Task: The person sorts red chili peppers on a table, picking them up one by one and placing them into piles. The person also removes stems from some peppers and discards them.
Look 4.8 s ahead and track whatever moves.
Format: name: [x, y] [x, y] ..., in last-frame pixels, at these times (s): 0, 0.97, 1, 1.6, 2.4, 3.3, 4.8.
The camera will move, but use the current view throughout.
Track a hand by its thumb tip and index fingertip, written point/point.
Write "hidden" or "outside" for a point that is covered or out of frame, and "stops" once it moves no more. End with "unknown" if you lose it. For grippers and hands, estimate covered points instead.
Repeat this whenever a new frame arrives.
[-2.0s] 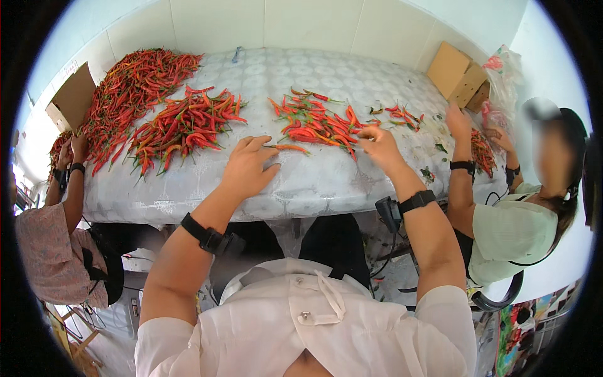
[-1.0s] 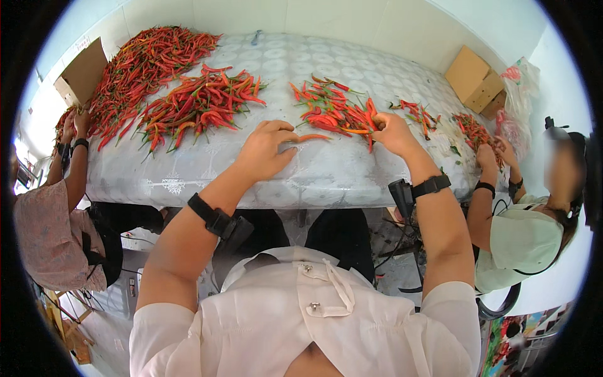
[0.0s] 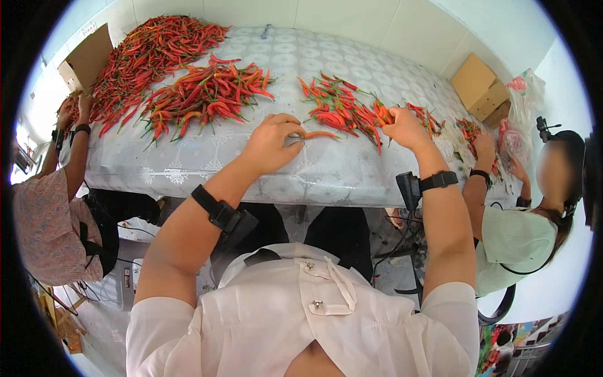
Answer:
bunch of red chili peppers: [384, 116] [338, 117] [338, 117] [319, 124] hidden hidden hidden
bunch of red chili peppers: hidden hidden hidden hidden [348, 117] [352, 127] [332, 119]
left hand: [298, 145]/[301, 135] [293, 136]/[297, 127] [293, 136]/[297, 127] [294, 133]/[296, 126] [294, 140]/[292, 136] stops
right hand: [384, 128]/[390, 126] [342, 129]/[346, 123] [343, 129]/[346, 124] [327, 141]/[330, 133] [312, 56]/[316, 45] [362, 127]/[350, 122] [331, 131]/[339, 125]

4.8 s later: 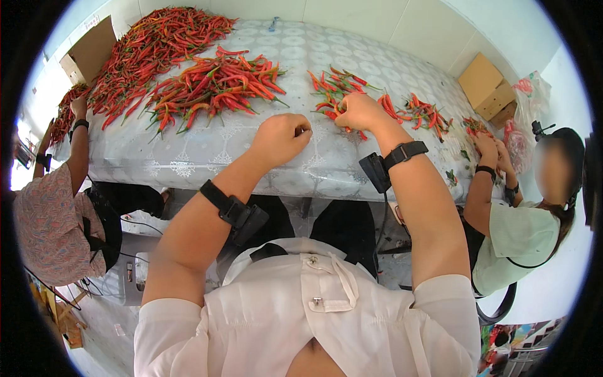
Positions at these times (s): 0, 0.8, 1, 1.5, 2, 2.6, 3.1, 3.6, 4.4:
bunch of red chili peppers: [341, 113] [312, 66] hidden hidden hidden hidden hidden hidden hidden
bunch of red chili peppers: hidden hidden hidden hidden hidden hidden [363, 125] [363, 125] [376, 128]
right hand: [340, 125]/[348, 120] [308, 57]/[313, 52] [307, 38]/[314, 25] [369, 135]/[374, 130] [347, 112]/[353, 111] [350, 115]/[331, 104] [384, 121]/[372, 110] [382, 131]/[372, 126] [382, 134]/[380, 123]

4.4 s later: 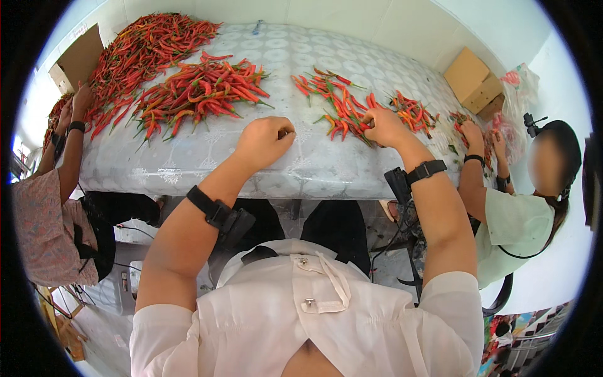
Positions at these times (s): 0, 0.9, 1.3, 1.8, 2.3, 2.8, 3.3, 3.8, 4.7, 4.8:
bunch of red chili peppers: [362, 126] [359, 126] [356, 122] [346, 135] [361, 130] [252, 114] stops
bunch of red chili peppers: hidden hidden hidden hidden hidden [344, 111] [344, 111] [344, 111] [357, 124] [358, 123]
right hand: [368, 133]/[365, 121] [362, 137]/[365, 132] [348, 120]/[354, 119] [338, 128]/[349, 125] [349, 127]/[356, 121] [318, 85]/[324, 69] [357, 116]/[338, 96] [363, 113]/[362, 108] [363, 133]/[370, 126] [364, 131]/[370, 124]

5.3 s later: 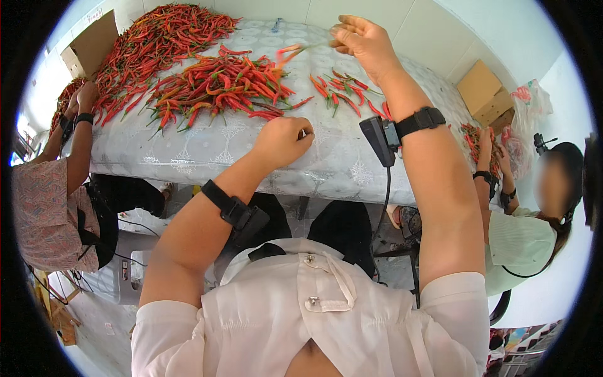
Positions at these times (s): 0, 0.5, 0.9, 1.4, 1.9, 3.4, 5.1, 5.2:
bunch of red chili peppers: [329, 90] [329, 89] [327, 92] [326, 93] [289, 45] hidden hidden hidden
bunch of red chili peppers: hidden hidden hidden hidden [336, 84] [348, 87] hidden hidden
right hand: [335, 25]/[331, 23] [330, 99]/[346, 98] [333, 103]/[338, 100] [337, 106]/[337, 103] [297, 52]/[299, 44] [351, 94]/[348, 89] [347, 54]/[345, 35] [356, 64]/[354, 46]

